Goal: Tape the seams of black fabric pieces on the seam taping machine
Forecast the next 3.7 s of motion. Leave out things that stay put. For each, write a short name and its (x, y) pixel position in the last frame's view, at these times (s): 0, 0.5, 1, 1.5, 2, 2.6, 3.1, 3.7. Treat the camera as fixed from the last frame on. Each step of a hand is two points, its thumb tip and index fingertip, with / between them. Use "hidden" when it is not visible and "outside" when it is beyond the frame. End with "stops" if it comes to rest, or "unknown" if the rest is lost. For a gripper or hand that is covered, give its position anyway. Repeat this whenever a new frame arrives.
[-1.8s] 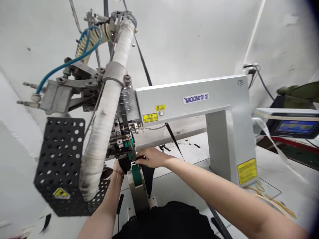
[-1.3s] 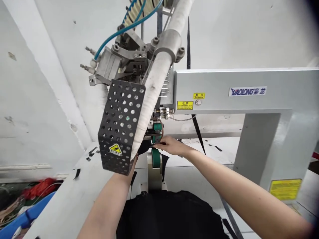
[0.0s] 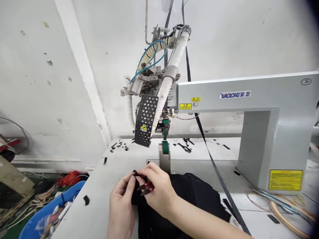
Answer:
black fabric piece: (140, 194) (146, 205) (147, 203) (148, 213) (147, 206) (143, 212) (143, 213) (149, 211)
red-handled thread snips: (147, 188) (150, 204) (158, 205) (154, 210) (161, 191) (150, 210) (153, 202) (162, 189)
left hand: (135, 178)/(135, 173) (143, 192)/(143, 193) (136, 194)/(136, 194) (145, 197)/(143, 197) (135, 196)/(134, 194) (143, 205)/(142, 204) (139, 203)/(139, 200) (145, 199)/(141, 200)
right hand: (141, 178)/(135, 174) (149, 195)/(145, 198) (154, 192)/(149, 186) (156, 202)/(148, 204) (157, 189)/(152, 185) (151, 206)/(150, 206) (145, 203)/(144, 197) (152, 184)/(155, 191)

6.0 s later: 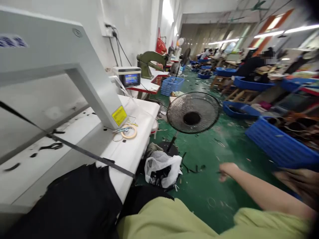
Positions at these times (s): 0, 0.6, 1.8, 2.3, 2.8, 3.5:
black fabric piece: hidden hidden outside outside outside (15, 218)

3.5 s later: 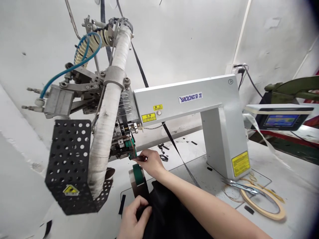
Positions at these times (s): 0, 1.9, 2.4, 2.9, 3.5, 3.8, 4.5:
black fabric piece: (162, 212) (143, 194) (141, 190) (138, 189) (141, 193) (143, 198) (144, 196)
red-handled thread snips: (141, 159) (160, 156) (159, 154) (158, 153) (148, 161) (140, 159) (150, 165)
left hand: (149, 204)/(147, 212) (127, 173)/(125, 175) unknown
right hand: (135, 160)/(140, 163) (151, 161)/(156, 161) (150, 158)/(156, 160) (149, 155)/(151, 159) (138, 163)/(142, 160) (131, 164)/(134, 149) (144, 168)/(146, 169)

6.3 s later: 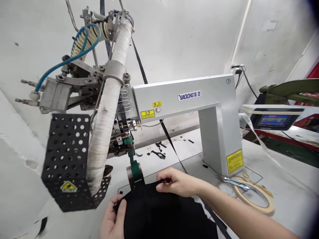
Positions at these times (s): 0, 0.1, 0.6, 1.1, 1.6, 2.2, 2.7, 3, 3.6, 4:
black fabric piece: (150, 212) (148, 212) (143, 210) (149, 207) (150, 209) (148, 206) (144, 199) (142, 192) (138, 183) (142, 192)
red-handled thread snips: (165, 181) (165, 180) (160, 177) (141, 157) (140, 157) (140, 149) (157, 167) (155, 155) (152, 150) (169, 182)
right hand: (157, 188)/(166, 189) (155, 188)/(164, 190) (150, 183)/(162, 185) (137, 154)/(136, 156) (134, 163)/(134, 144) (133, 155)/(134, 147) (151, 173)/(154, 174) (147, 161)/(151, 161) (143, 153)/(148, 157) (159, 183)/(162, 164)

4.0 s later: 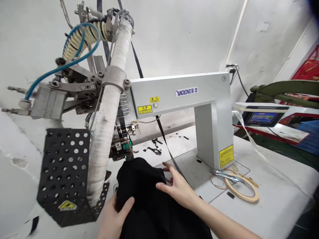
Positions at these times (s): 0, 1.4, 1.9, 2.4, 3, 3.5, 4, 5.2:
black fabric piece: (142, 193) (142, 186) (140, 163) (140, 148) (139, 172) (136, 172) hidden hidden
red-handled thread snips: (168, 181) (176, 161) (159, 143) (152, 136) (145, 156) (136, 157) (149, 201) outside
left hand: (130, 193)/(128, 185) (113, 182)/(111, 178) unknown
right hand: (159, 183)/(161, 163) (165, 157)/(169, 164) (153, 144)/(156, 147) (147, 136)/(150, 140) (143, 156)/(144, 158) (132, 160)/(139, 163) (149, 199)/(152, 208) outside

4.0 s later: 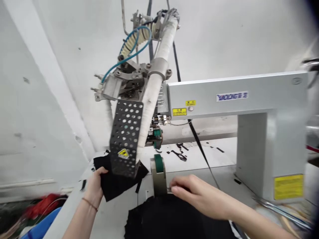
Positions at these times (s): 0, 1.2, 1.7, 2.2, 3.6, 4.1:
black fabric piece: hidden outside (91, 206) (109, 207) stops
black fabric piece: hidden hidden hidden outside (172, 230) (173, 214)
red-handled thread snips: (172, 189) (125, 216) (171, 199) (171, 204) (182, 195) (163, 149)
right hand: (173, 186)/(174, 196) (116, 220)/(122, 217) (160, 192)/(161, 203) (170, 210)/(169, 207) (181, 200)/(174, 190) (155, 149)/(162, 148)

